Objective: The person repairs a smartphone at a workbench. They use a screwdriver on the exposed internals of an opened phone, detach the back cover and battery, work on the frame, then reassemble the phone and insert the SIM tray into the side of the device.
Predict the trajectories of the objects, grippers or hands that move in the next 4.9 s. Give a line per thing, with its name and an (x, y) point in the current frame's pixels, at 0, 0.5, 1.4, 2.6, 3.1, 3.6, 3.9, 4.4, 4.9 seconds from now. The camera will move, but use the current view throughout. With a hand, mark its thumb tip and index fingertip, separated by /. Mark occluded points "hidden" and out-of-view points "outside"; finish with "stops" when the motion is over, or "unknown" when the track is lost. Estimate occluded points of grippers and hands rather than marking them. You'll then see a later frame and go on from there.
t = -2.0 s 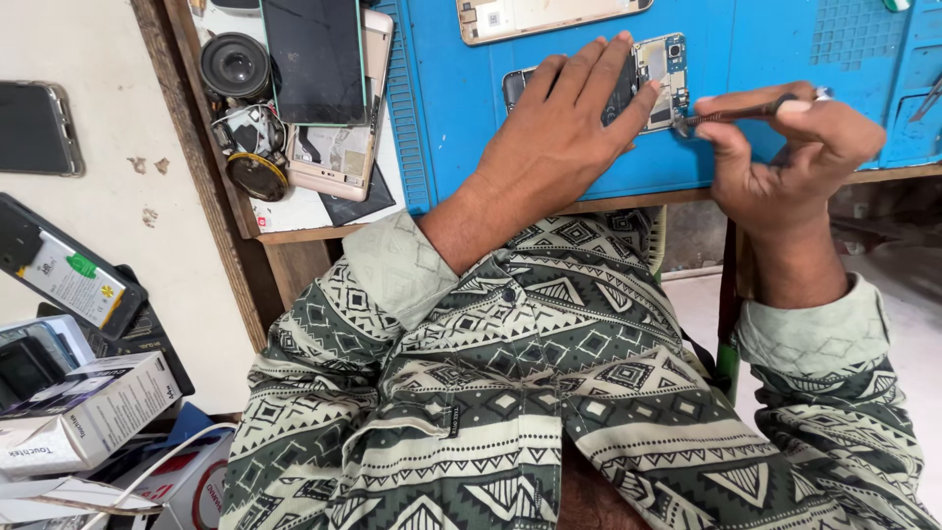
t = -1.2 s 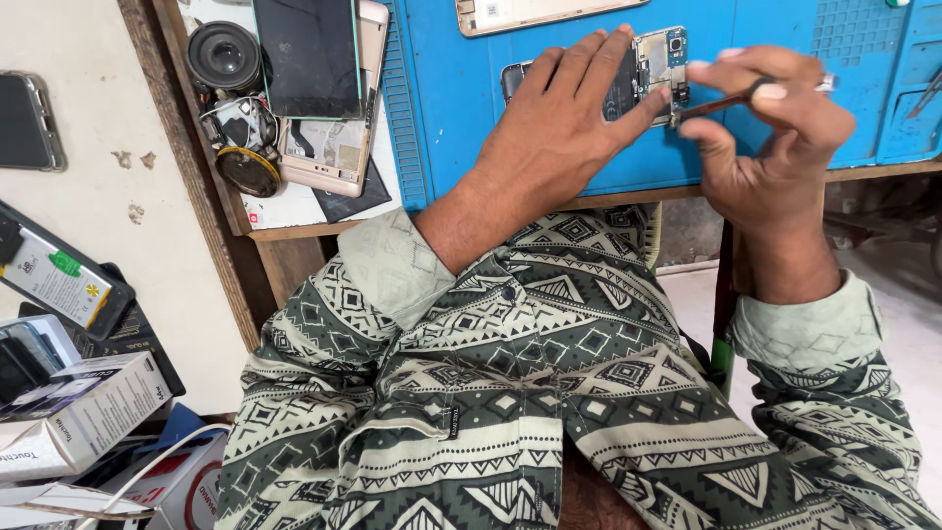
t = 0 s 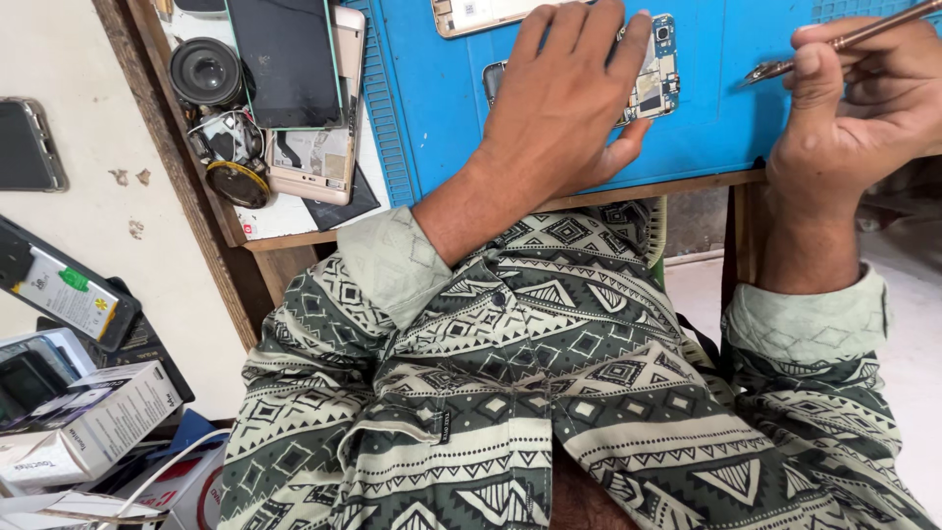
opened smartphone with exposed battery: (586, 77) (587, 71) (594, 79) (623, 82) (634, 101) (665, 123) stops
copper precision screwdriver: (851, 38) (811, 40) (750, 71) (722, 104) (729, 137) (750, 150) (752, 146) stops
left hand: (639, 118)/(633, 14) (653, 103)/(639, 8) (655, 115)/(646, 14) (655, 130)/(659, 2) (645, 152)/(666, 29) (617, 140)/(642, 115) (616, 149)/(643, 129) stops
right hand: (811, 50)/(815, 45) (761, 65)/(923, 2) (700, 90)/(805, 54) (674, 114)/(691, 89) (680, 127)/(700, 119) (689, 139)/(720, 110) stops

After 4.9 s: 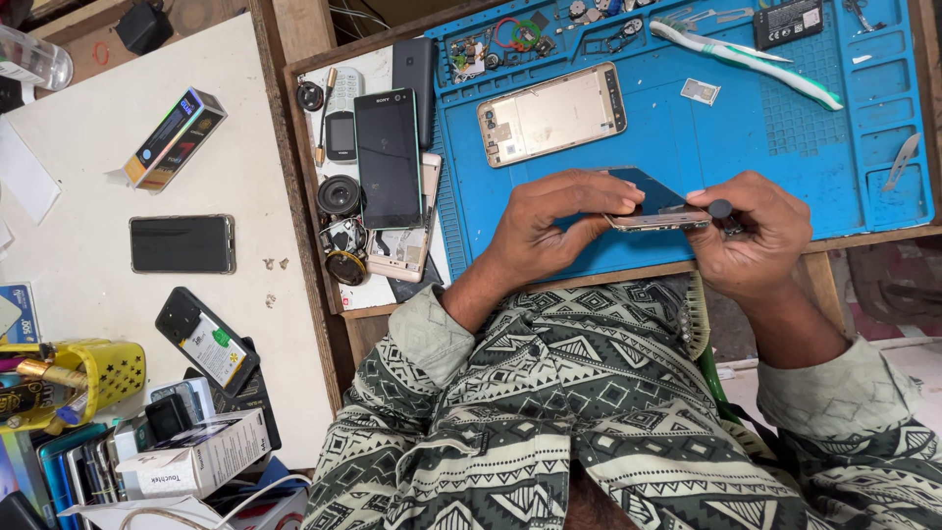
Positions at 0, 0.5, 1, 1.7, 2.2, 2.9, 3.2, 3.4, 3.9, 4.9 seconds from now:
opened smartphone with exposed battery: (651, 203) (599, 178) (607, 190) (638, 208) (670, 208) (677, 221) (674, 216) (673, 203) (663, 193) (666, 190)
copper precision screwdriver: (726, 216) (730, 207) (727, 214) (717, 205) (738, 191) (739, 199) (745, 198) (758, 194) (751, 198) (790, 176)
left hand: (617, 226)/(627, 208) (579, 165)/(561, 132) (591, 169)/(582, 137) (626, 195)/(613, 157) (665, 266)/(628, 141) (672, 296)/(629, 147) (668, 281)/(629, 147) (653, 253)/(623, 144) (637, 232)/(618, 145) (637, 221)/(623, 148)
right hand: (680, 215)/(697, 198) (684, 200)/(712, 185) (687, 212)/(705, 207) (663, 225)/(689, 173) (705, 209)/(693, 166) (710, 211)/(695, 173) (711, 211)/(698, 174) (715, 207)/(716, 170) (723, 208)/(706, 187) (750, 194)/(749, 168)

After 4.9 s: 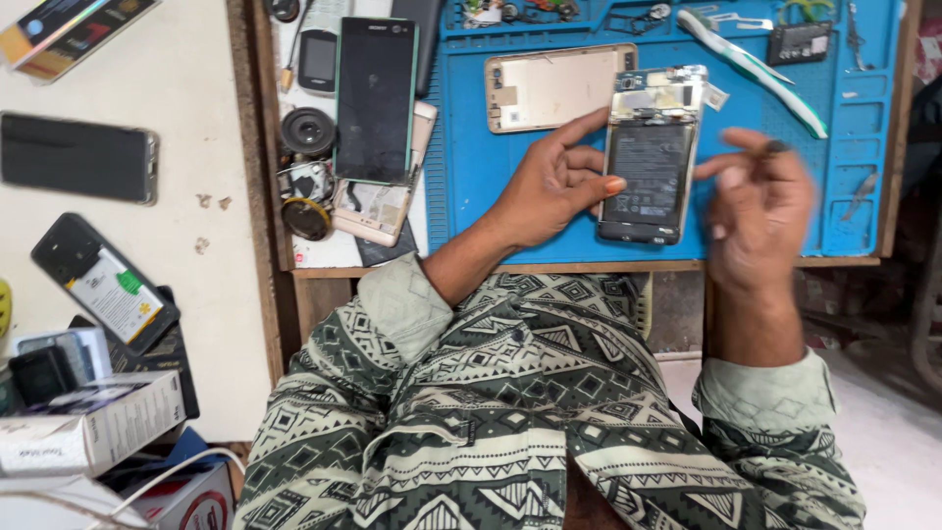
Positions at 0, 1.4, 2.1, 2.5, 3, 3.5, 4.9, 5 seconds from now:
opened smartphone with exposed battery: (651, 158) (706, 160) (701, 164) stops
left hand: (619, 185)/(614, 108) (541, 75)/(554, 29) (557, 59)/(555, 44) (559, 49)/(551, 41) (550, 49)/(551, 41) (541, 53)/(553, 37) stops
right hand: (731, 171)/(731, 147) (690, 209)/(684, 154) (677, 214)/(678, 154) (677, 211)/(678, 153) (674, 213)/(673, 155) stops

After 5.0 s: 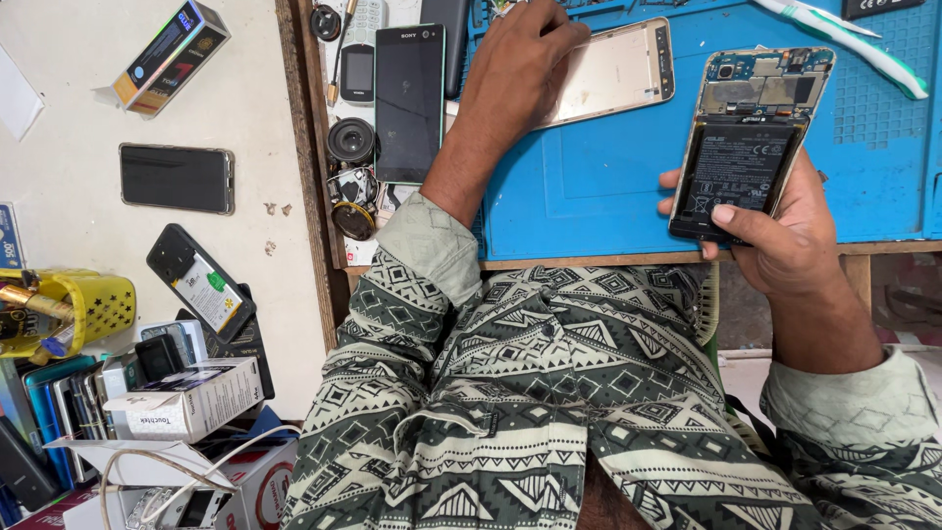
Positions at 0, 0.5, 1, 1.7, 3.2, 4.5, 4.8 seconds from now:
left hand: (574, 48)/(581, 35) (578, 49)/(583, 30) (572, 65)/(586, 34) (583, 53)/(579, 38) (587, 63)/(574, 37) (574, 36)/(577, 25) (558, 48)/(557, 33)

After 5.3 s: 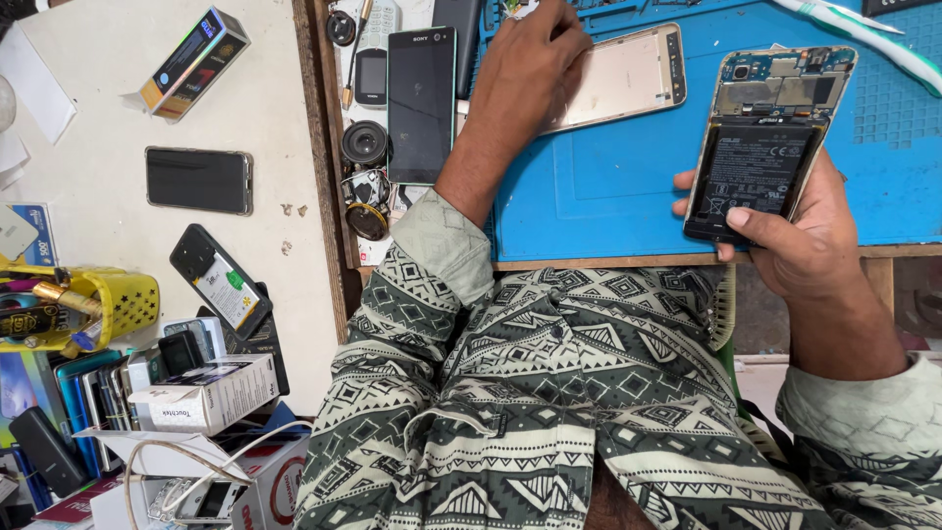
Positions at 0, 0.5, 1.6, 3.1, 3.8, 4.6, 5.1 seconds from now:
opened smartphone with exposed battery: (767, 144) (767, 146) (767, 144) (793, 124) (786, 127) (807, 123) (739, 63)
gold phone back cover: (609, 81) (609, 82) (611, 77) (609, 70) (604, 68) (601, 70) (617, 105)
left hand: (586, 52)/(582, 46) (584, 47)/(580, 42) (580, 48)/(576, 35) (556, 46)/(549, 33) (556, 41)/(551, 27) (534, 96)/(524, 57) (543, 115)/(538, 66)
right hand: (733, 204)/(734, 139) (733, 202)/(734, 139) (733, 205)/(734, 145) (835, 168)/(752, 149) (840, 153)/(748, 142) (835, 162)/(794, 121) (744, 106)/(764, 85)

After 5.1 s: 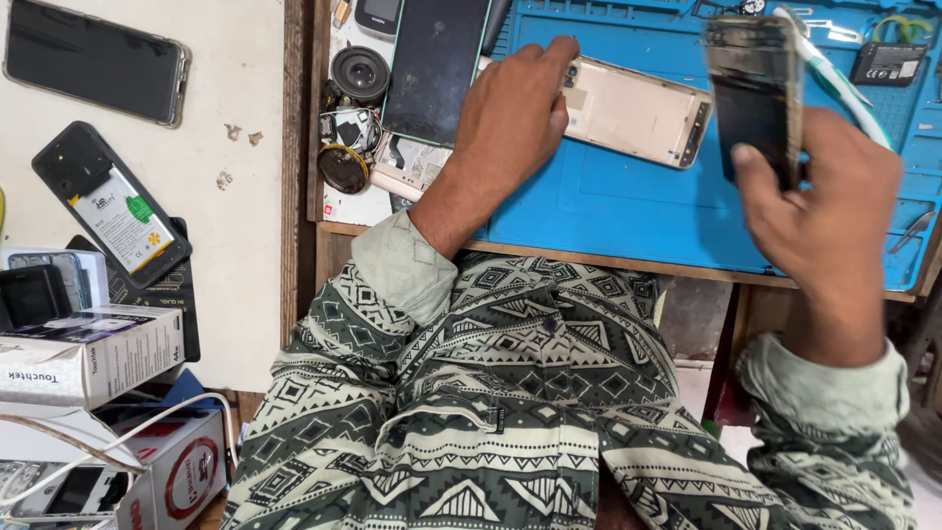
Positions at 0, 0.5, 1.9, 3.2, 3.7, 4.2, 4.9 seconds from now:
opened smartphone with exposed battery: (755, 103) (646, 119) (714, 58) (639, 119) (635, 121) (630, 121) (621, 112)
gold phone back cover: (631, 112) (617, 133) (633, 123) (622, 148) (617, 151) hidden hidden
left hand: (554, 102)/(567, 49) (567, 107)/(570, 63) (565, 105)/(566, 77) (557, 112)/(575, 81) (553, 111)/(571, 80) (578, 111)/(567, 85) (583, 73)/(589, 74)
right hand: (749, 144)/(770, 130) (684, 149)/(677, 110) (737, 95)/(753, 71) (643, 166)/(650, 118) (637, 170)/(646, 119) (629, 187)/(639, 117) (622, 173)/(631, 108)

